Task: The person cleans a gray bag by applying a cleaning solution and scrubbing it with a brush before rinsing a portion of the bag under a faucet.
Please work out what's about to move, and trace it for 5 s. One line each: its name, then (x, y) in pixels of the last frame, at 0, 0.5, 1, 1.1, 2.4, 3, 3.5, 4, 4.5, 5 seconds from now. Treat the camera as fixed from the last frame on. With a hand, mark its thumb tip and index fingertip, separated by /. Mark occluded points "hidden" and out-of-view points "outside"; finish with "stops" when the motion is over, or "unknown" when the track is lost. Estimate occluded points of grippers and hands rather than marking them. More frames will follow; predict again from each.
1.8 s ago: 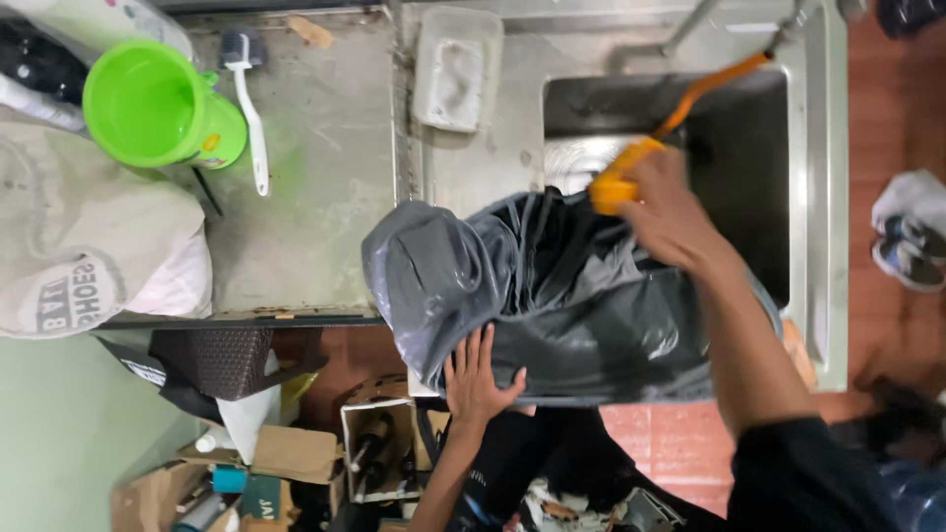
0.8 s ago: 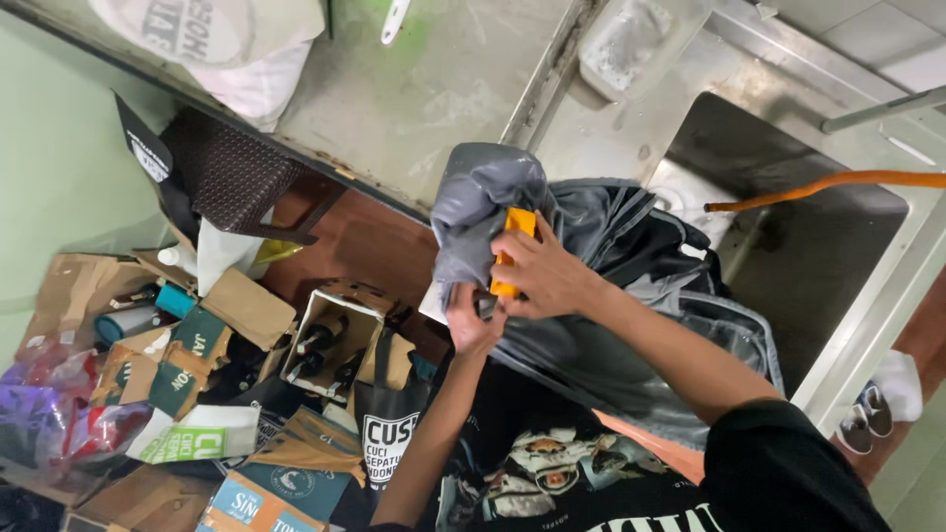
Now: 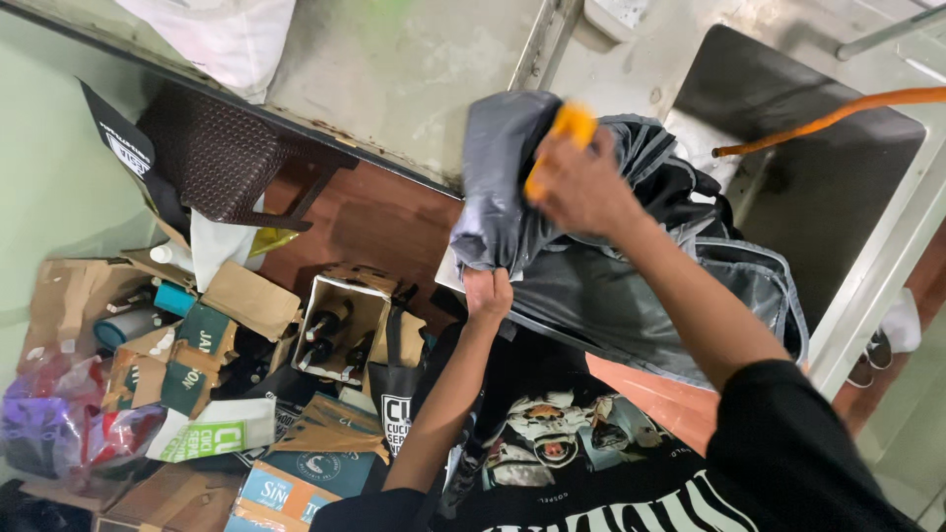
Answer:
orange scrub brush with handle: (559, 148) (556, 229) (590, 182) (587, 177) (568, 185) (563, 234) (533, 248) (556, 160) (516, 268) (556, 203)
left hand: (492, 265)/(497, 277) (499, 274)/(501, 294) (503, 267)/(509, 287) (505, 272)/(507, 288) (500, 271)/(505, 247) (495, 268)/(497, 244) (502, 271)/(503, 255) (489, 268)/(486, 268) (494, 279)/(490, 279) (497, 270)/(500, 279)
right hand: (534, 198)/(535, 174) (531, 274)/(540, 254) (559, 214)/(573, 192) (547, 232)/(558, 212) (539, 226)/(545, 208) (531, 273)/(547, 249) (507, 301)/(522, 278) (529, 202)/(535, 188) (506, 322)/(507, 306) (537, 245)/(547, 224)

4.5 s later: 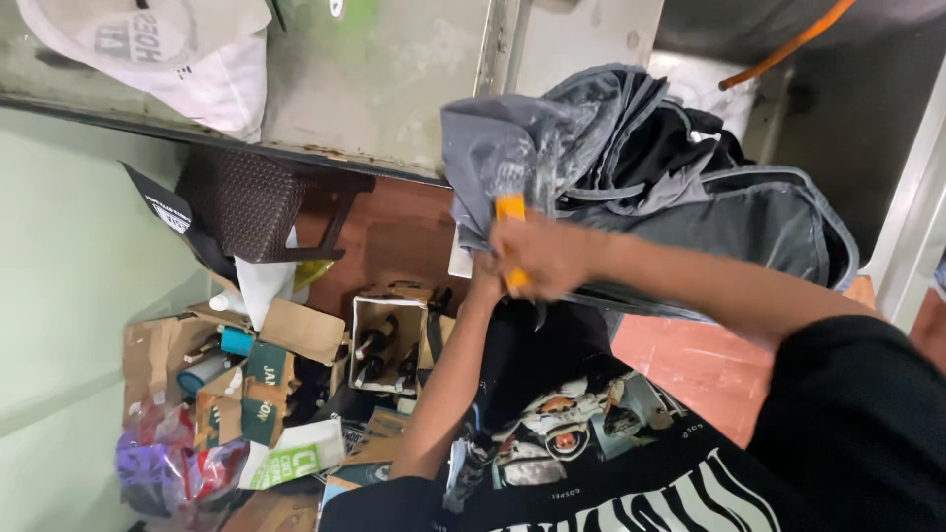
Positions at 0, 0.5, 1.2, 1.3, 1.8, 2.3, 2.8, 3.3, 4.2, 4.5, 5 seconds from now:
orange scrub brush with handle: (511, 241) (543, 169) (537, 185) (553, 142) (576, 122) (661, 126) outside (447, 28) stops
small wooden brush: (862, 293) (862, 293) (862, 293) (862, 293) (862, 293) (862, 293) (862, 293) (862, 293) (693, 147) (521, 145) (486, 179)
left hand: (505, 260)/(502, 261) (504, 251)/(509, 259) (506, 252)/(505, 258) (505, 255)/(503, 260) (506, 263)/(501, 266) (510, 249)/(505, 236) (516, 221)/(504, 227) (526, 227)/(515, 232) (517, 249)/(517, 257) (500, 237)/(502, 239) (498, 246)/(491, 230)
right hand: (512, 296)/(510, 280) (532, 215)/(537, 192) (518, 237)/(520, 200) (518, 187)/(534, 164) (548, 139)/(571, 124) (682, 106)/(671, 105) (420, 15)/outside (702, 131)/(726, 102) (674, 179)/(680, 152) (516, 179)/(530, 163) (491, 202)/(462, 180)

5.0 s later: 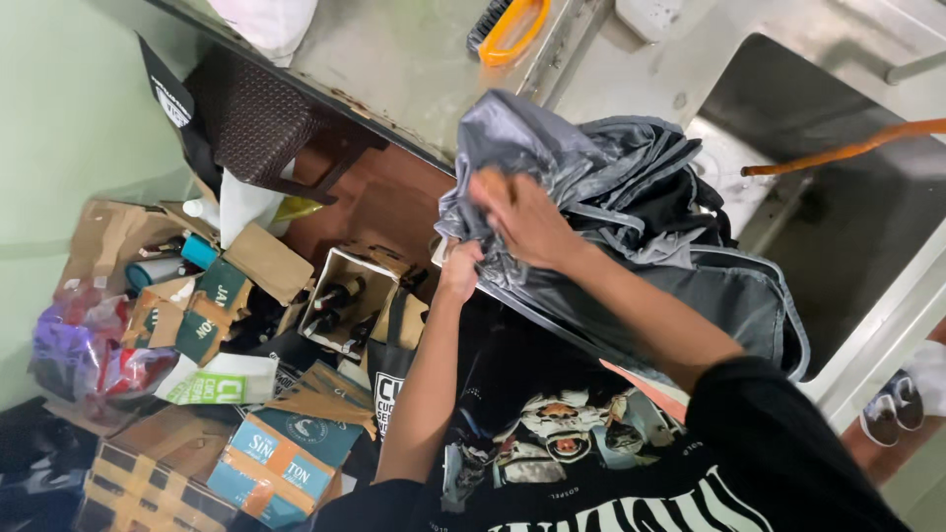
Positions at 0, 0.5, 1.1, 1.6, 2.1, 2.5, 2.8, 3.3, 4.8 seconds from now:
small wooden brush: (495, 192) (517, 198) (539, 154) (518, 221) (541, 174) (497, 178) (468, 165) (512, 101) (621, 176)
left hand: (485, 255)/(483, 237) (481, 250)/(473, 237) (495, 251)/(491, 252) (492, 255)/(488, 266) (493, 250)/(489, 254) (491, 253)/(499, 246) (490, 257)/(483, 250) (492, 256)/(490, 251) (498, 245)/(492, 247)
right hand: (493, 215)/(472, 185) (528, 215)/(507, 203) (550, 186)/(527, 154) (516, 260)/(508, 230) (555, 195)/(541, 186) (516, 198)/(501, 195) (485, 189)/(469, 169) (526, 120)/(504, 108) (623, 196)/(628, 177)

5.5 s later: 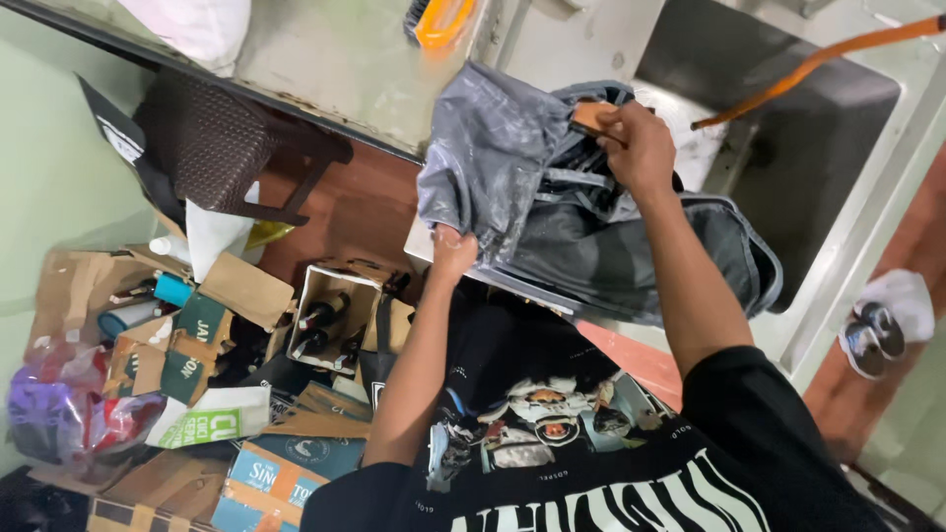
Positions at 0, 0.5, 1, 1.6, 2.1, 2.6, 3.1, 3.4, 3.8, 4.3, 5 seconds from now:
small wooden brush: (597, 118) (562, 151) (600, 121) (491, 245) (545, 236) (499, 254) (496, 178) (529, 146) (511, 184) (532, 171) (469, 287)
left hand: (470, 224)/(466, 226) (473, 225)/(470, 227) (478, 232)/(472, 231) (463, 197)/(469, 202) (490, 208)/(471, 208) (484, 214)/(470, 219) (483, 240)/(480, 224) (480, 239)/(471, 234) (483, 223)/(466, 208) (482, 250)/(466, 238) (433, 254)/(446, 261)
right hand: (595, 141)/(600, 126) (576, 159)/(573, 145) (595, 147)/(601, 130) (498, 258)/(491, 242) (541, 261)/(540, 228) (491, 275)/(492, 234) (490, 187)/(488, 158) (528, 169)/(517, 154) (511, 202)/(508, 188) (529, 197)/(533, 183) (474, 284)/(463, 279)

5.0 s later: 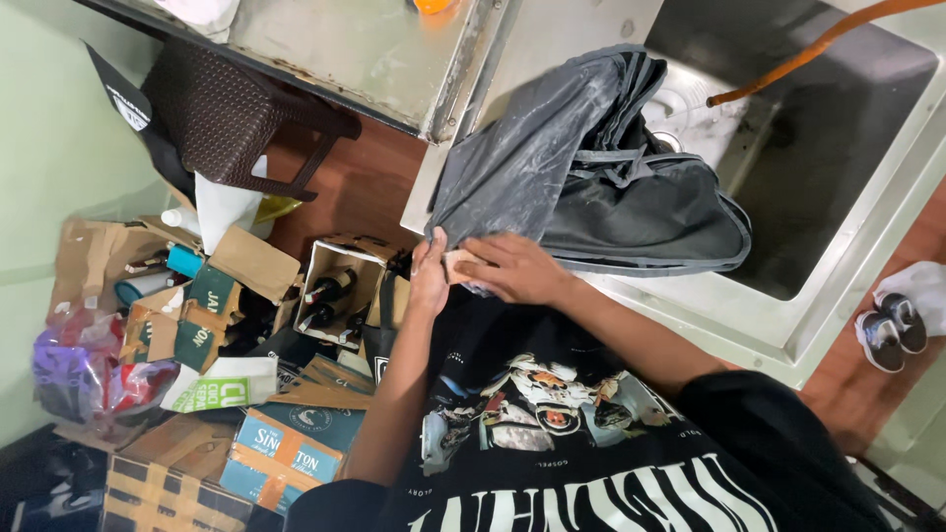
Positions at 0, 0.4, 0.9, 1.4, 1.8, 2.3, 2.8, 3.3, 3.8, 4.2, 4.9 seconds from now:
gray bag: (584, 174) (582, 181) (586, 178) (589, 186) (586, 189) (599, 203) (607, 187) (610, 178) (615, 181) (597, 185) (586, 193)
small wooden brush: (466, 266) (470, 206) (466, 237) (526, 180) (475, 190) (542, 170) (500, 243) (570, 198) (501, 219) (492, 223) (533, 144)
left hand: (432, 232)/(446, 240) (442, 243)/(451, 243) (468, 264)/(464, 240) (466, 275)/(465, 251) (467, 283)/(469, 246) (462, 282)/(460, 246) (476, 259)/(479, 213) (455, 262)/(455, 209) (475, 271)/(482, 225) (459, 270)/(461, 241) (459, 259)/(458, 236)
right hand: (470, 263)/(460, 257) (467, 229)/(460, 217) (471, 241)/(469, 227) (505, 213)/(510, 203) (473, 208)/(480, 203) (524, 205)/(527, 187) (510, 245)/(512, 225) (546, 237)/(549, 217) (507, 244)/(503, 215) (494, 236)/(488, 220) (542, 147)/(536, 138)

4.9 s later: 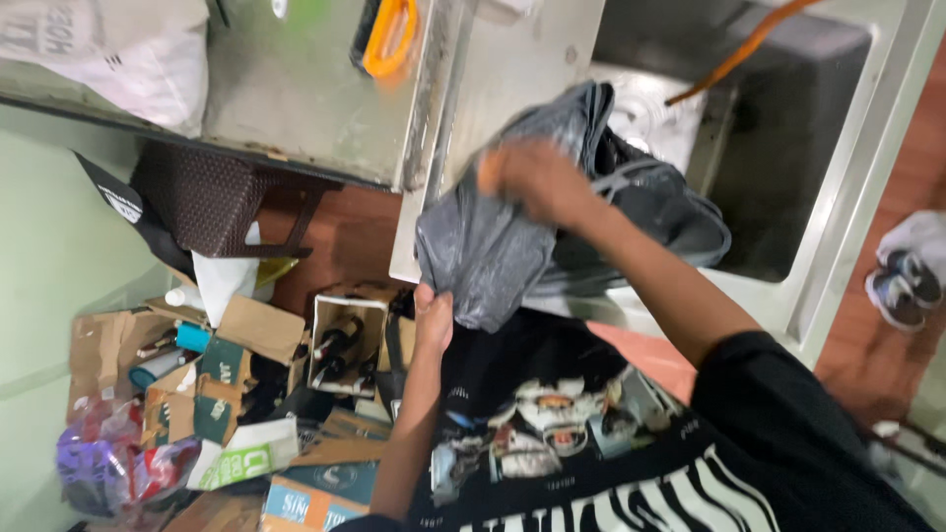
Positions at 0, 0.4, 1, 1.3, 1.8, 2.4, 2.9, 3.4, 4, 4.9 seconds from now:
gray bag: (565, 204) (564, 211) (564, 198) (561, 195) (561, 196) (568, 197) (572, 204) (573, 214) (607, 191) (644, 148)
small wooden brush: (500, 171) (522, 172) (481, 174) (460, 221) (478, 154) (489, 225) (520, 211) (711, 258) (788, 295) (842, 284)
left hand: (454, 289)/(449, 267) (457, 288)/(452, 265) (455, 287)/(455, 267) (451, 290)/(451, 270) (456, 284)/(451, 264) (461, 288)/(459, 263) (462, 286)/(463, 270) (458, 281)/(455, 263) (564, 256)/(504, 236) (597, 198)/(561, 188)
right hand: (509, 173)/(502, 164) (528, 171)/(530, 176) (485, 187)/(487, 186) (454, 237)/(449, 227) (469, 182)/(469, 171) (495, 242)/(497, 231) (517, 229)/(523, 227) (694, 276)/(702, 262) (777, 311)/(792, 300) (804, 81)/(863, 31)

